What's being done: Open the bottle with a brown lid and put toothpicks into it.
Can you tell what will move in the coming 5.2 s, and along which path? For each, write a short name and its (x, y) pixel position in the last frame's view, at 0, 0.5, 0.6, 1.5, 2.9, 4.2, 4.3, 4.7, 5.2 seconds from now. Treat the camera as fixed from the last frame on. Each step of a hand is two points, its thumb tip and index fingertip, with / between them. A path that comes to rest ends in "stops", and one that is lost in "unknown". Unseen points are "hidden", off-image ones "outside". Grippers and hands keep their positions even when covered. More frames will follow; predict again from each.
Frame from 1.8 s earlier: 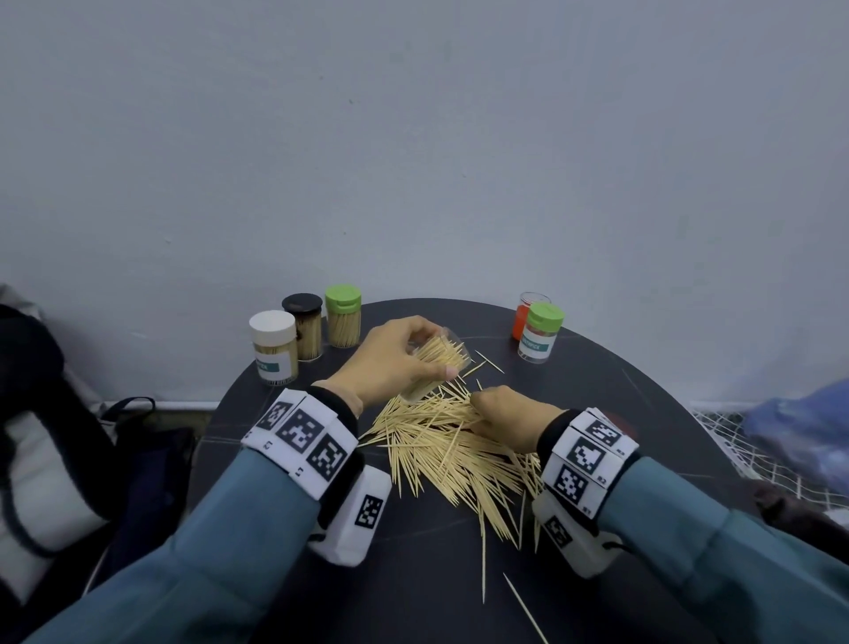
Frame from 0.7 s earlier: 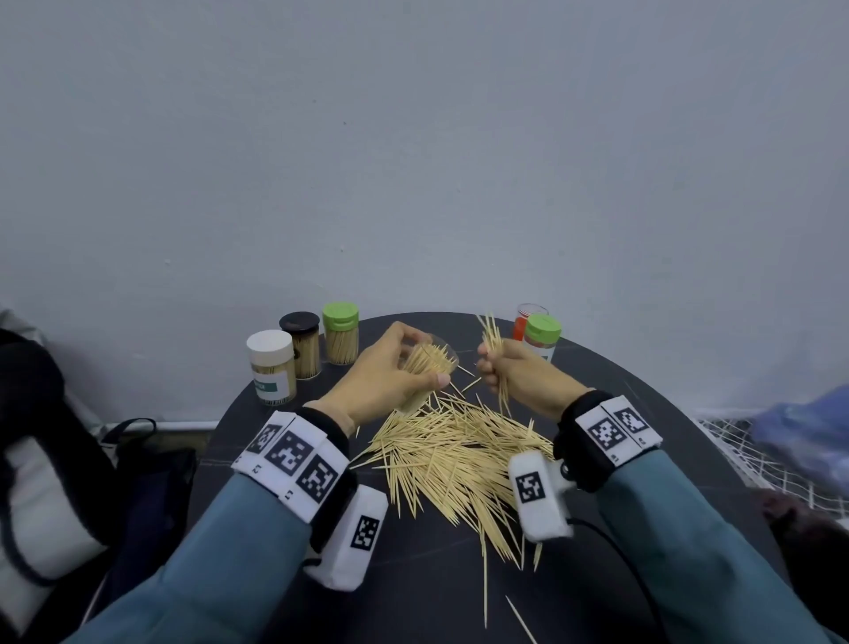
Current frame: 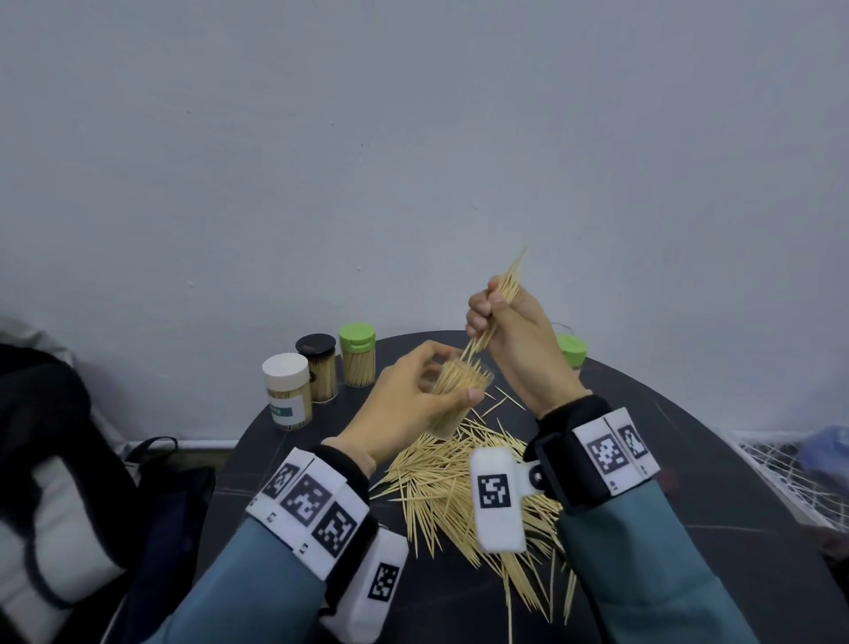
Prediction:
clear plastic toothpick bottle: (455, 396) (435, 381) (435, 382) (439, 386) (439, 381) (441, 390) (442, 390) (445, 390) (437, 383)
bunch of toothpicks: (495, 309) (451, 334) (449, 347) (455, 365) hidden hidden hidden hidden hidden
bunch of toothpicks: hidden hidden hidden hidden hidden (518, 385) (522, 368) (500, 307) (462, 327)
left hand: (482, 388)/(465, 355) (460, 359)/(441, 332) (461, 364)/(442, 335) (464, 372)/(446, 343) (465, 384)/(448, 344) (469, 393)/(447, 352) (468, 393)/(448, 354) (472, 392)/(453, 354) (463, 370)/(446, 343)
right hand: (486, 295)/(483, 288) (442, 324)/(426, 327) (441, 318)/(425, 330) (467, 331)/(452, 339) (496, 456)/(509, 425) (508, 376)/(500, 382) (510, 350)/(504, 352) (492, 291)/(490, 286) (454, 314)/(447, 321)

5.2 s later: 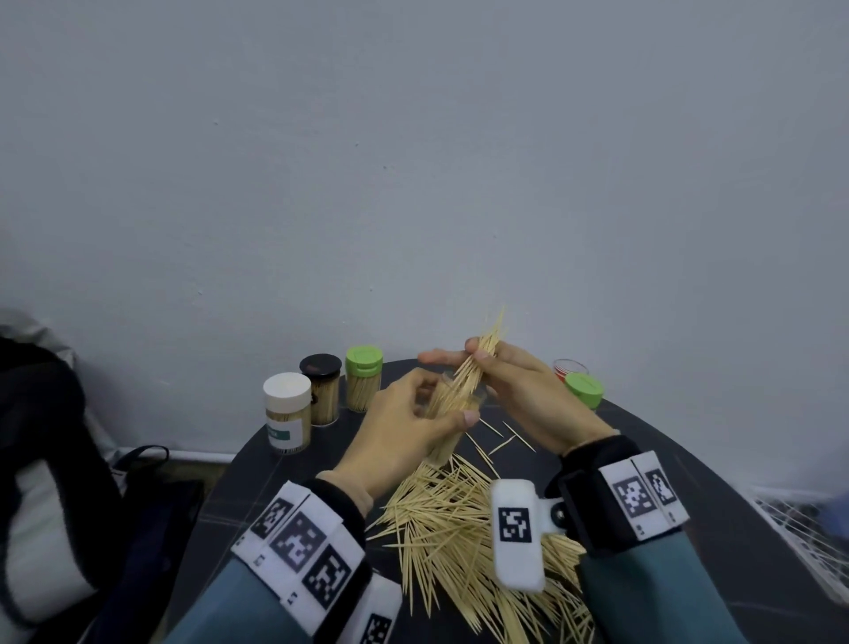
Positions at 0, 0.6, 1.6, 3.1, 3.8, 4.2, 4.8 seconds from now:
clear plastic toothpick bottle: (447, 420) (457, 428) (450, 427) (423, 417) (428, 410) (443, 419) (447, 423)
bunch of toothpicks: (478, 361) (476, 397) (474, 396) (435, 389) hidden hidden hidden
left hand: (476, 408)/(459, 377) (486, 425)/(467, 393) (480, 415)/(461, 383) (448, 394)/(421, 368) (451, 428)/(430, 378) (456, 455)/(453, 394) (466, 458)/(456, 397)
right hand: (470, 346)/(462, 354) (477, 351)/(476, 372) (499, 340)/(499, 346) (459, 387)/(435, 353) (457, 391)/(452, 382) (449, 414)/(475, 401) (445, 426)/(471, 408)

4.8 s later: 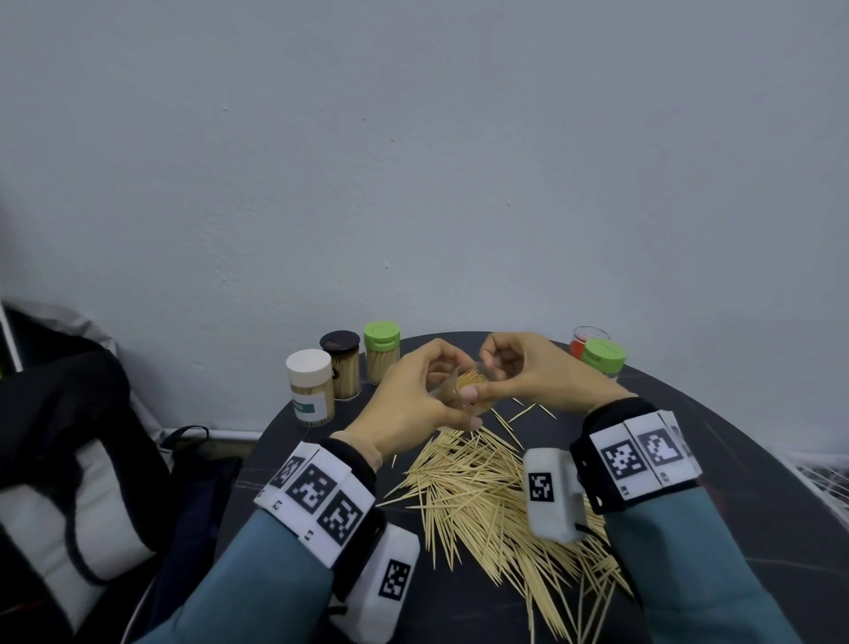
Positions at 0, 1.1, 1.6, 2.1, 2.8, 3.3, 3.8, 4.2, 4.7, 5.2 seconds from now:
clear plastic toothpick bottle: (462, 390) (442, 383) (444, 385) (443, 387) (451, 425) (454, 428) (460, 435) (451, 426) stops
bunch of toothpicks: hidden hidden hidden (495, 428) (502, 334) (471, 388) (472, 404) (465, 390) (451, 391) hidden
left hand: (481, 423)/(471, 365) (459, 409)/(446, 355) (464, 410)/(449, 356) (463, 409)/(449, 356) (479, 432)/(462, 386) (485, 429)/(464, 381) (489, 441)/(468, 386) (479, 423)/(460, 384) (477, 415)/(454, 377) (479, 415)/(460, 379)
right hand: (459, 393)/(486, 375) (458, 483)/(445, 443) (466, 464)/(461, 446) (489, 442)/(495, 433) (496, 313)/(495, 318) (474, 348)/(452, 363) (473, 357)/(448, 353) (490, 365)/(460, 354) (478, 386)/(452, 374) (472, 388)/(444, 366)

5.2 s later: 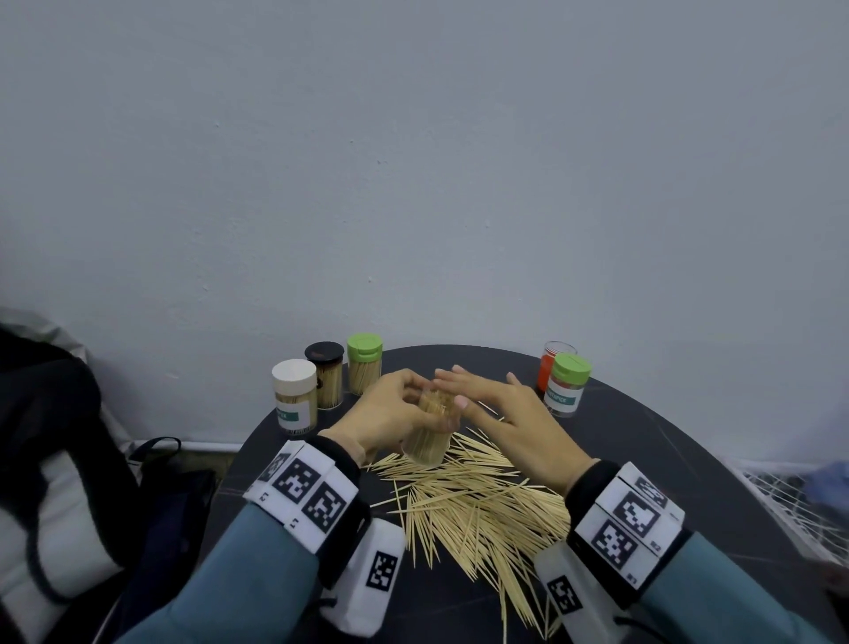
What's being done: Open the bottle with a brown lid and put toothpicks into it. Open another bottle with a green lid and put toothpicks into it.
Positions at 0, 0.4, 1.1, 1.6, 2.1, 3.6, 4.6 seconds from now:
clear plastic toothpick bottle: (428, 429) (442, 422) (497, 438) (480, 435) (469, 434) (365, 394) (358, 397)
brown lid: hidden hidden (644, 491) (527, 407) (496, 407) (378, 365) (358, 371)
left hand: (458, 421)/(440, 388) (470, 426)/(453, 387) (505, 473)/(511, 415) (504, 438)/(506, 395) (501, 436)/(499, 397) (380, 388)/(369, 355) (529, 371)/(517, 341)
right hand: (452, 396)/(426, 376) (508, 393)/(485, 378) (642, 518)/(617, 482) (516, 393)/(503, 378) (482, 400)/(474, 376) (589, 500)/(567, 473) (596, 501)/(572, 469)

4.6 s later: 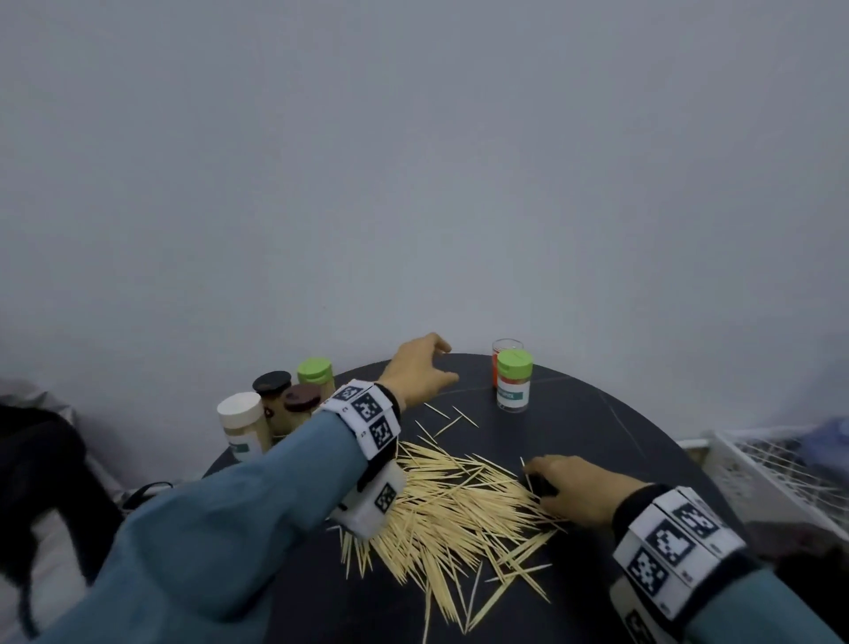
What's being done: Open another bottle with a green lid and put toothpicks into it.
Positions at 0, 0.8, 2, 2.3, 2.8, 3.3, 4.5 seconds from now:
clear bottle with white and teal label: (513, 390) (516, 404) (431, 496) (436, 508) (450, 477) (421, 443) (409, 440)
green lid: (515, 363) (523, 376) (449, 485) (451, 499) (531, 445) (592, 515) hidden
left hand: (462, 373)/(452, 346) (523, 385)/(522, 358) (467, 511)/(461, 437) (475, 524)/(462, 455) (478, 491)/(467, 427) (441, 453)/(433, 397) (426, 451)/(421, 395)
right hand: (534, 492)/(516, 463) (535, 490)/(519, 463) (475, 436)/(472, 446) (446, 480)/(458, 458) (530, 443)/(535, 407) (562, 496)/(568, 461) (472, 486)/(484, 463)

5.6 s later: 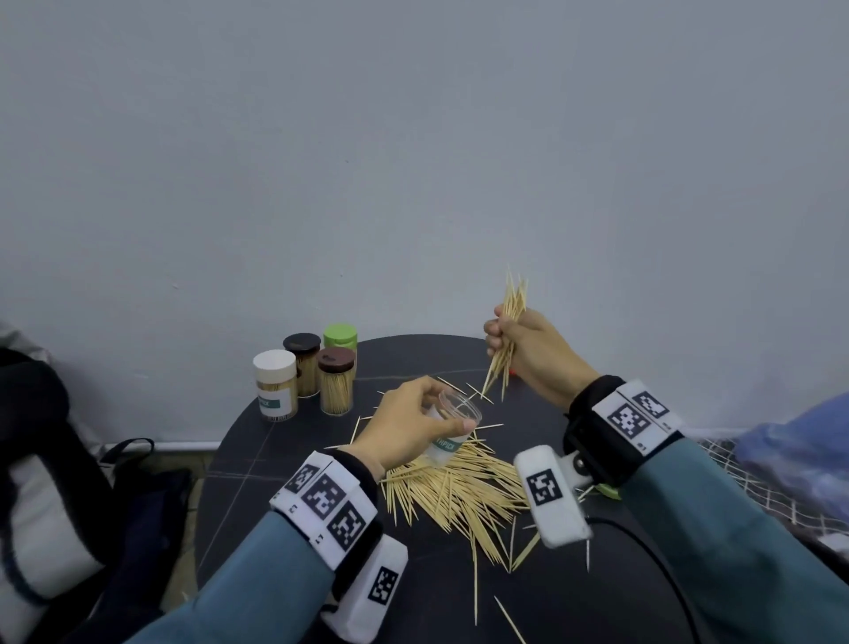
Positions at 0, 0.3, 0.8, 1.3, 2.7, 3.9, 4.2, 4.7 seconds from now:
bunch of toothpicks: (505, 336) (477, 352) (458, 398) (454, 397) (455, 399) (445, 411) stops
bunch of toothpicks: hidden hidden hidden hidden hidden (502, 492) (488, 474) (494, 469)
left hand: (475, 419)/(457, 388) (478, 408)/(459, 380) (477, 406)/(463, 374) (472, 401)/(452, 370) (474, 405)/(455, 372) (468, 422)/(450, 386) stops
right hand: (497, 314)/(491, 312) (468, 335)/(458, 335) (470, 356)/(451, 356) (498, 385)/(492, 379) (518, 488)/(509, 467) (478, 490)/(500, 486) (482, 474)/(487, 454) (490, 464)/(482, 465)

